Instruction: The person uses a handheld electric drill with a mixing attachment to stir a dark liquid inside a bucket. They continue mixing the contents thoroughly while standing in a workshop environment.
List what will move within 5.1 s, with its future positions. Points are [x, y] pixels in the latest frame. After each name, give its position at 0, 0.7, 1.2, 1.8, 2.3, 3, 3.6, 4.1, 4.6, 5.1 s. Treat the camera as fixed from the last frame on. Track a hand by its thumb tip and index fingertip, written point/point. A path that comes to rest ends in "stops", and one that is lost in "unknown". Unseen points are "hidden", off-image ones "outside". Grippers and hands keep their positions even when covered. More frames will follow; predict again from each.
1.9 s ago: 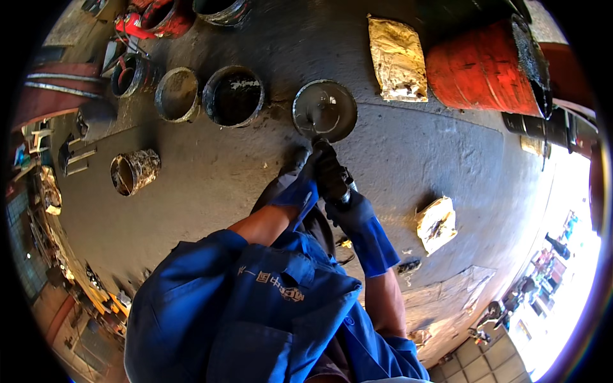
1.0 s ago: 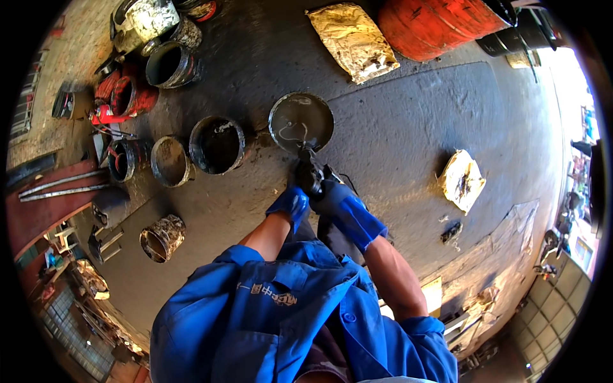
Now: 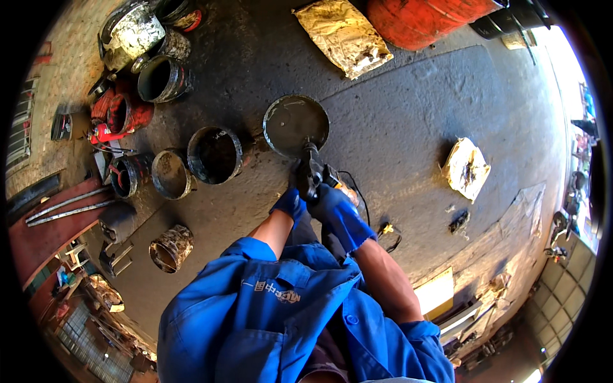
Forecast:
left hand: [297, 157]/[310, 154] [294, 159]/[300, 158] [291, 155]/[294, 154] [301, 152]/[312, 152] [294, 157]/[303, 160] [294, 157]/[298, 166] [293, 157]/[296, 164] [298, 157]/[306, 161] [295, 157]/[302, 159] [299, 157]/[306, 162]

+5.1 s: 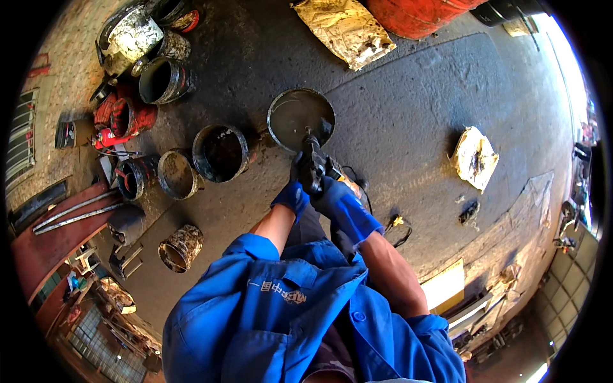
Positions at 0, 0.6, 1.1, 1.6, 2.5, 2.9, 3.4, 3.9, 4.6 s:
black electric drill with mixing attachment: [312, 166] [308, 165] [305, 162] [295, 162] [301, 164] [307, 165] [313, 167] [308, 169] [308, 168]
left hand: [302, 149]/[310, 154] [296, 150]/[307, 151] [291, 150]/[302, 151] [284, 154]/[291, 158] [288, 148]/[300, 143] [297, 148]/[310, 146] [301, 148]/[313, 145] [297, 151]/[303, 149] [294, 155]/[306, 154]
right hand: [314, 198]/[317, 192] [310, 198]/[314, 191] [308, 196]/[310, 189] [299, 193]/[301, 187] [304, 192]/[306, 187] [309, 194]/[312, 187] [315, 198]/[321, 192] [313, 201]/[315, 193] [310, 199]/[315, 191]

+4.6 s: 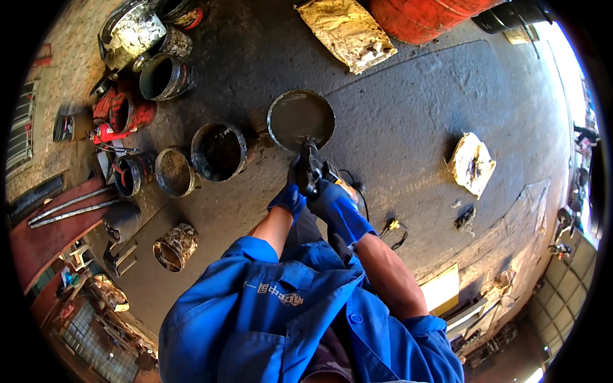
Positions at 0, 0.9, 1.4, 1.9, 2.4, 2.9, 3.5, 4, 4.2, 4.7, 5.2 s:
left hand: [296, 156]/[308, 156] [306, 154]/[320, 156] [301, 153]/[312, 151] [301, 154]/[309, 155] [304, 157]/[312, 161] [312, 153]/[317, 154] [308, 151]/[309, 159] [300, 149]/[304, 158] [303, 148]/[310, 154] [291, 151]/[294, 159] [294, 151]/[299, 157]

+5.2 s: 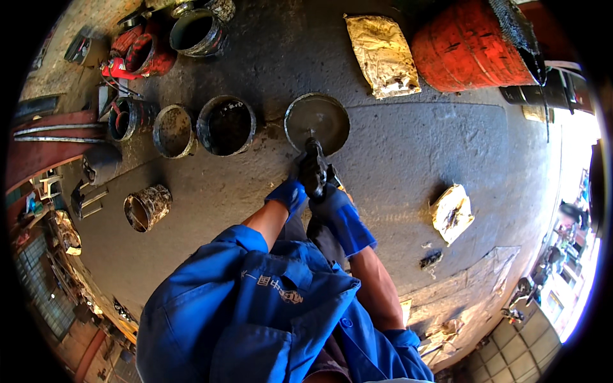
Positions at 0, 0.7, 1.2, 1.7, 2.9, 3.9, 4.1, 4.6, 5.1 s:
black electric drill with mixing attachment: [313, 169] [314, 169] [311, 172] [318, 174] [327, 182] [338, 224] [340, 234] [338, 249] [338, 259]
left hand: [304, 152]/[307, 159] [303, 152]/[306, 156] [301, 156]/[301, 165] [310, 155]/[307, 166] [318, 154]/[320, 162] [334, 180]/[347, 199] [337, 190]/[348, 208] [335, 201]/[345, 217] [339, 210]/[345, 224]
right hand: [313, 203]/[318, 195] [315, 203]/[318, 197] [315, 203]/[316, 197] [318, 205]/[320, 201] [324, 219]/[339, 212] [331, 269]/[336, 255] [331, 279]/[334, 267] [326, 293]/[331, 282] [323, 300]/[329, 287]

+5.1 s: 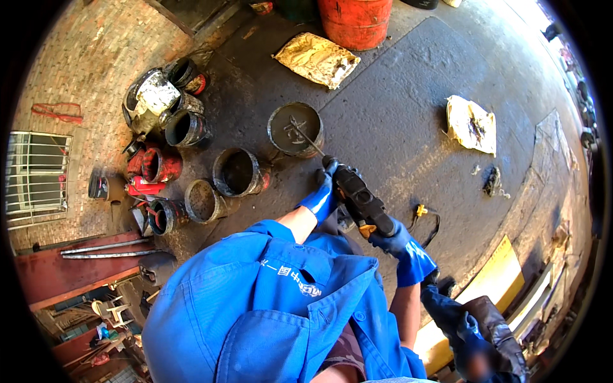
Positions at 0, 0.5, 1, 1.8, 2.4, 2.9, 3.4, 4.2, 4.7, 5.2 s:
black electric drill with mixing attachment: [359, 195] [364, 200] [348, 208] [258, 202] [235, 199] [237, 196] [233, 198] [234, 199] [237, 196] [230, 199]
left hand: [334, 160]/[348, 168] [339, 163]/[352, 170] [318, 176]/[332, 181] [243, 186]/[254, 184] [232, 192]/[245, 185] [237, 191]/[247, 185] [235, 192]/[245, 186] [241, 192]/[245, 188] [238, 188]/[238, 192] [222, 188]/[224, 194]
right hand: [369, 240]/[368, 225] [374, 248]/[374, 232] [393, 252]/[393, 246] [262, 232]/[268, 225] [219, 218]/[224, 215] [225, 213]/[228, 210] [220, 213]/[225, 209] [212, 212]/[218, 209] [224, 209]/[227, 200] [233, 214]/[237, 208]

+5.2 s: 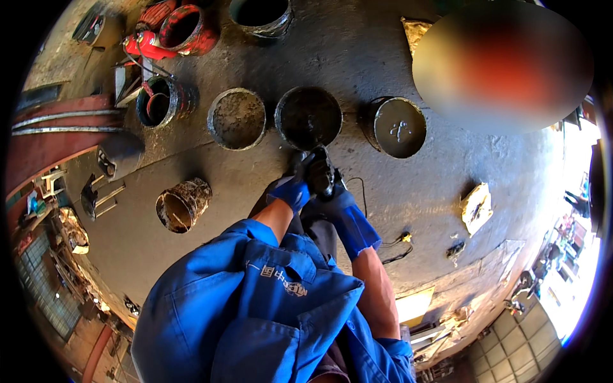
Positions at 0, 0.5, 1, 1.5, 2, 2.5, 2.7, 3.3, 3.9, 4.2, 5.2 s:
left hand: [319, 153]/[315, 160] [312, 152]/[315, 154] [309, 150]/[317, 147] [313, 151]/[309, 162] [315, 150]/[311, 164] [314, 153]/[310, 164] [312, 151]/[308, 163] [315, 149]/[312, 160] [314, 148]/[311, 160] [318, 147]/[315, 155] [316, 149]/[311, 162]

